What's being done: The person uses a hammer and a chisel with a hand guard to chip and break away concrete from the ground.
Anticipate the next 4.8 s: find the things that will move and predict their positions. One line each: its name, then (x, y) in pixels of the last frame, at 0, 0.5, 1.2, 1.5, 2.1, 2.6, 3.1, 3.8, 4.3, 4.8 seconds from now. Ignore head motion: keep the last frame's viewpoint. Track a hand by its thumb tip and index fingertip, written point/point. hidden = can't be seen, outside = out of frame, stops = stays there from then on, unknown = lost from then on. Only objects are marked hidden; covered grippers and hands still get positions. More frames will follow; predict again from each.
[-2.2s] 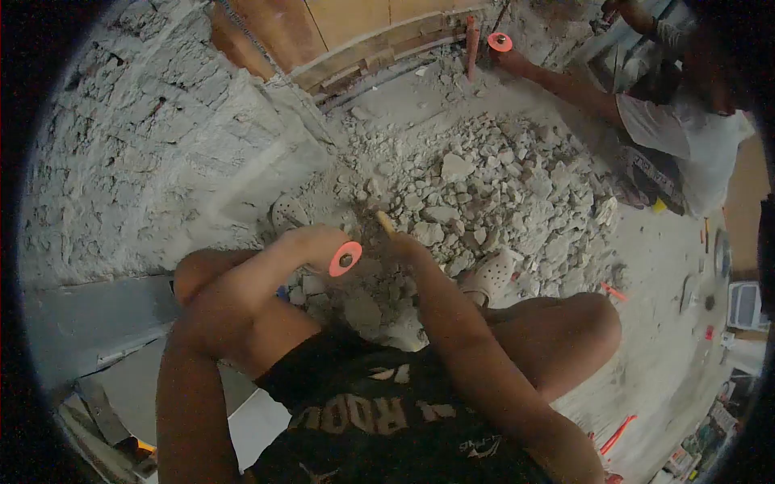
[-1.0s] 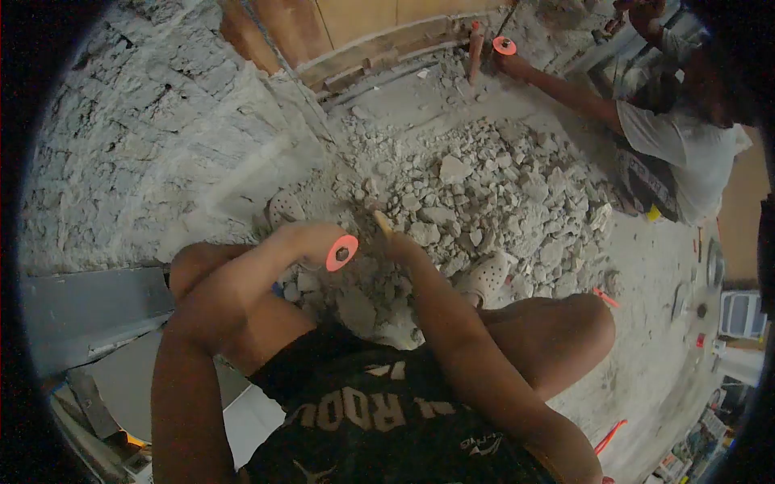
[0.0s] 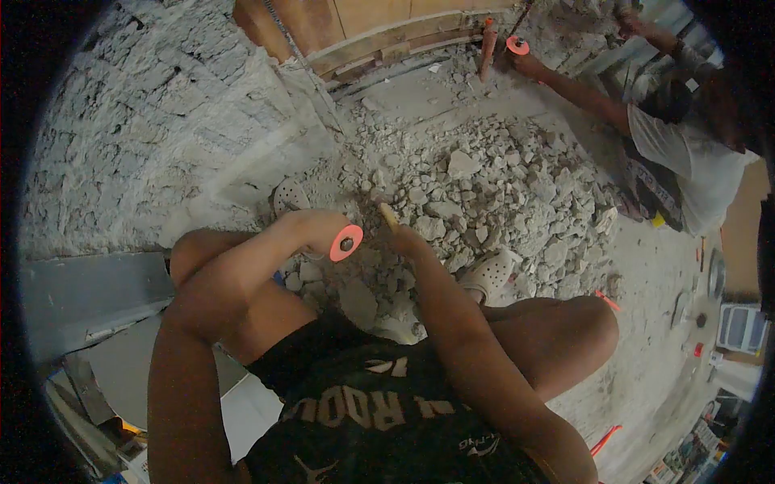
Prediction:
chisel with orange hand guard: (344, 242) (344, 241) (344, 241) (345, 241) (343, 241) (343, 241) (344, 239) (372, 179) (366, 159) (359, 143)
claw hammer with wooden handle: (390, 217) (388, 216) (389, 216) (389, 217) (389, 216) (390, 217) (391, 218) (407, 197) (416, 189) (415, 183)
left hand: (331, 246)/(334, 241) (329, 246)/(334, 240) (328, 245)/(330, 239) (328, 244)/(331, 239) (330, 246)/(334, 240) (328, 245)/(332, 240) (320, 244)/(328, 239) (374, 185)/(380, 172) (374, 163)/(372, 147) (371, 143)/(366, 132)
right hand: (388, 237)/(393, 232) (390, 237)/(396, 234) (389, 238)/(393, 232) (390, 234)/(395, 234) (391, 233)/(393, 234) (392, 236)/(397, 235) (393, 234)/(397, 232) (399, 210)/(409, 211) (408, 198)/(413, 201) (404, 186)/(414, 195)

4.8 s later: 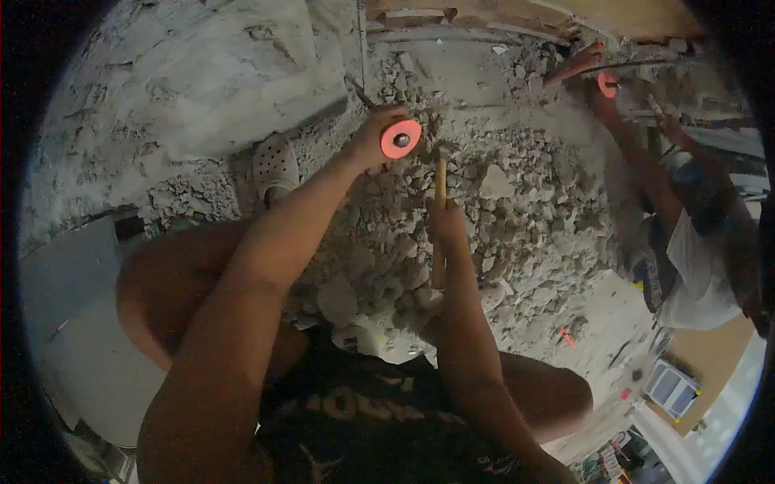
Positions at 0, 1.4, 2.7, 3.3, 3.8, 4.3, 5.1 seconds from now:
chisel with orange hand guard: (397, 136) (388, 92) (381, 80) (422, 73) (406, 28) (402, 34) (407, 40)
claw hammer with wooden handle: (441, 194) (482, 156) (447, 132) (507, 134) (509, 106) (502, 97) (573, 104)
left hand: (413, 142)/(411, 125) (409, 96)/(398, 76) (392, 73)/(377, 60) (463, 38)/(454, 45) (422, 31)/(422, 28) (408, 39)/(409, 30) (422, 45)/(425, 30)
right hand: (427, 195)/(434, 205) (451, 182)/(437, 168) (439, 173)/(411, 178) (500, 155)/(470, 167) (506, 122)/(476, 135) (502, 111)/(478, 123) (593, 78)/(545, 86)

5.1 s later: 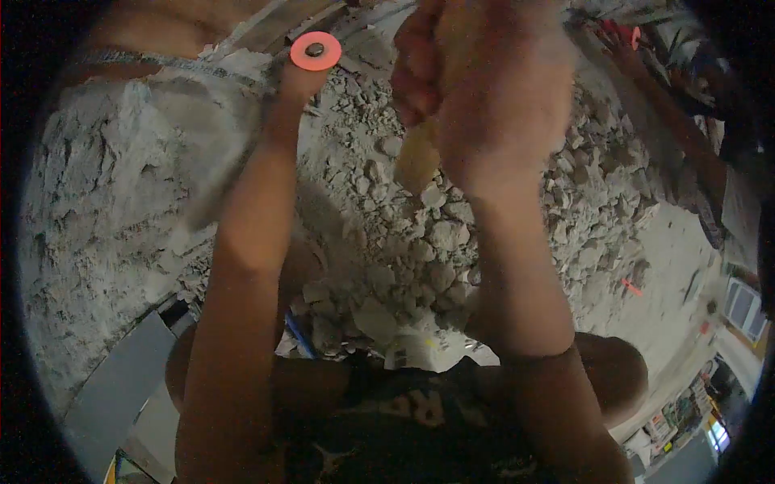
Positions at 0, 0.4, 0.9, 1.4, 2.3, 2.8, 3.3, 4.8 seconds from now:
chisel with orange hand guard: (314, 54) (321, 50) (310, 52) (320, 55) (325, 57) (429, 168) (390, 158) (277, 410)
claw hammer with wooden handle: (451, 48) (413, 21) (398, 77) (399, 87) (393, 63) (462, 91) (426, 90) (340, 162)
left hand: (332, 50)/(326, 34) (335, 49)/(330, 34) (332, 53)/(329, 42) (335, 51)/(334, 39) (343, 55)/(341, 44) (432, 171)/(430, 158) (400, 163)/(400, 149) (297, 419)/(308, 395)
right hand: outside/(404, 46) (412, 38)/(406, 80) (400, 84)/(406, 121) (401, 91)/(402, 120) (386, 72)/(388, 103) (462, 82)/(451, 115) (430, 94)/(421, 131) (340, 171)/(343, 177)

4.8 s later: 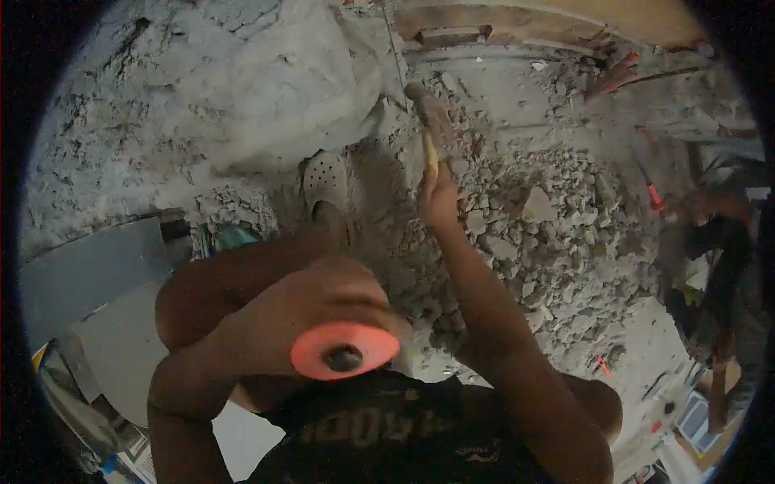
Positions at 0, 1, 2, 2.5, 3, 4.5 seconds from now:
chisel with orange hand guard: (345, 345) (416, 404) (445, 187) (453, 135) (437, 106) (434, 95)
claw hammer with wooden handle: (432, 157) (406, 126) (492, 212) (519, 163) (470, 175) (674, 170)
left hand: (365, 360)/(396, 333) (415, 401)/(413, 384) (452, 197)/(457, 177) (463, 137)/(458, 115) (455, 109)/(453, 95) (446, 97)/(436, 87)
right hand: (432, 164)/(426, 171) (404, 139)/(414, 146) (478, 221)/(484, 227) (490, 180)/(496, 187) (460, 203)/(462, 191) (591, 168)/(591, 155)

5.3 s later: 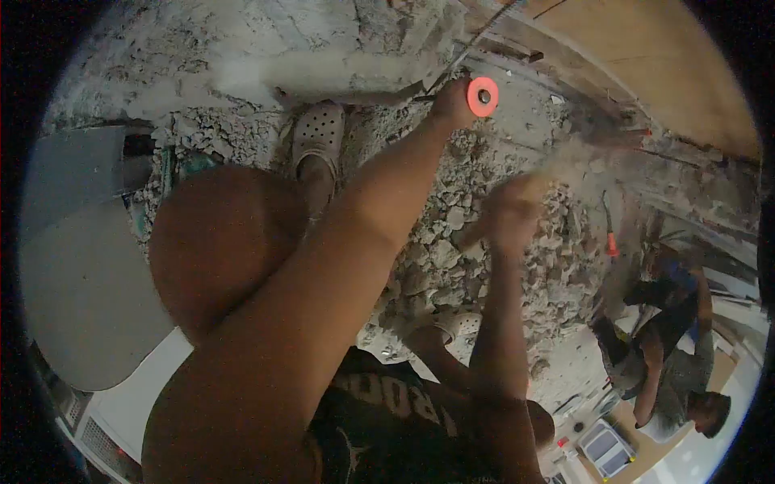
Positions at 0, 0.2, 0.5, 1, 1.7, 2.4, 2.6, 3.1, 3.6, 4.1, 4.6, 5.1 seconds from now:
chisel with orange hand guard: (478, 97) (479, 94) (486, 91) (512, 167) (500, 112) (506, 120) (504, 132) (504, 134) (507, 127) (510, 126) (445, 203) (454, 148)
claw hammer with wooden handle: (536, 185) (510, 197) (528, 206) (576, 208) (609, 233) (522, 185) (556, 192) (528, 184) (528, 179) (514, 180) (531, 198) (542, 196)
left hand: (484, 106)/(479, 88) (490, 102)/(483, 89) (490, 95)/(489, 86) (516, 176)/(515, 162) (503, 123)/(503, 108) (505, 135)/(503, 125) (502, 139)/(502, 126) (503, 133)/(503, 126) (510, 133)/(507, 124) (517, 128)/(510, 126) (447, 198)/(451, 194) (465, 129)/(470, 128)
right hand: (507, 192)/(518, 191) (491, 210)/(489, 219) (505, 209)/(502, 215) (551, 205)/(547, 215) (560, 216)/(544, 210) (540, 216)/(529, 213) (556, 202)/(528, 203) (525, 189)/(507, 198) (527, 187)/(506, 193) (514, 188)/(494, 195) (528, 189)/(511, 202) (535, 193)/(516, 214)

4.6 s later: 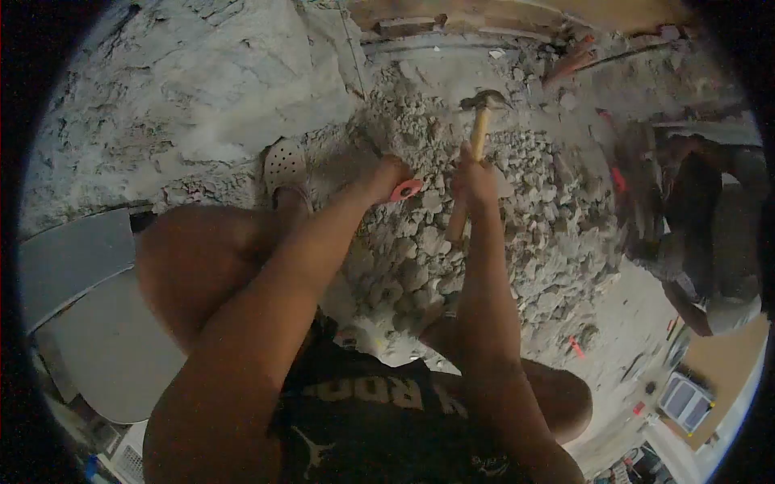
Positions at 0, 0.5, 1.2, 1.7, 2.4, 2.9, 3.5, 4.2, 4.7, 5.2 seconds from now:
chisel with orange hand guard: (403, 188) (385, 133) (349, 150) (357, 130) (363, 101) (359, 104) (368, 106) (371, 102) (373, 101) (366, 101)
claw hammer with wooden handle: (476, 148) (460, 133) (431, 118) (431, 116) (404, 167) (402, 169) (400, 167) (483, 174) (434, 164) (413, 169)
left hand: (404, 182)/(406, 177) (385, 111)/(393, 109) (378, 139)/(374, 133) (367, 119)/(365, 115) (384, 99)/(376, 87) (381, 99)/(372, 84) (390, 106)/(383, 92) (385, 99)/(375, 86) (386, 101)/(375, 84) (381, 105)/(374, 88)
right hand: (466, 139)/(459, 161) (447, 133)/(446, 164) (412, 127)/(414, 155) (411, 129)/(413, 156) (390, 191)/(393, 189) (386, 189)/(395, 182) (384, 185)/(393, 182) (380, 184)/(383, 181) (394, 185)/(403, 177) (398, 182)/(402, 174)

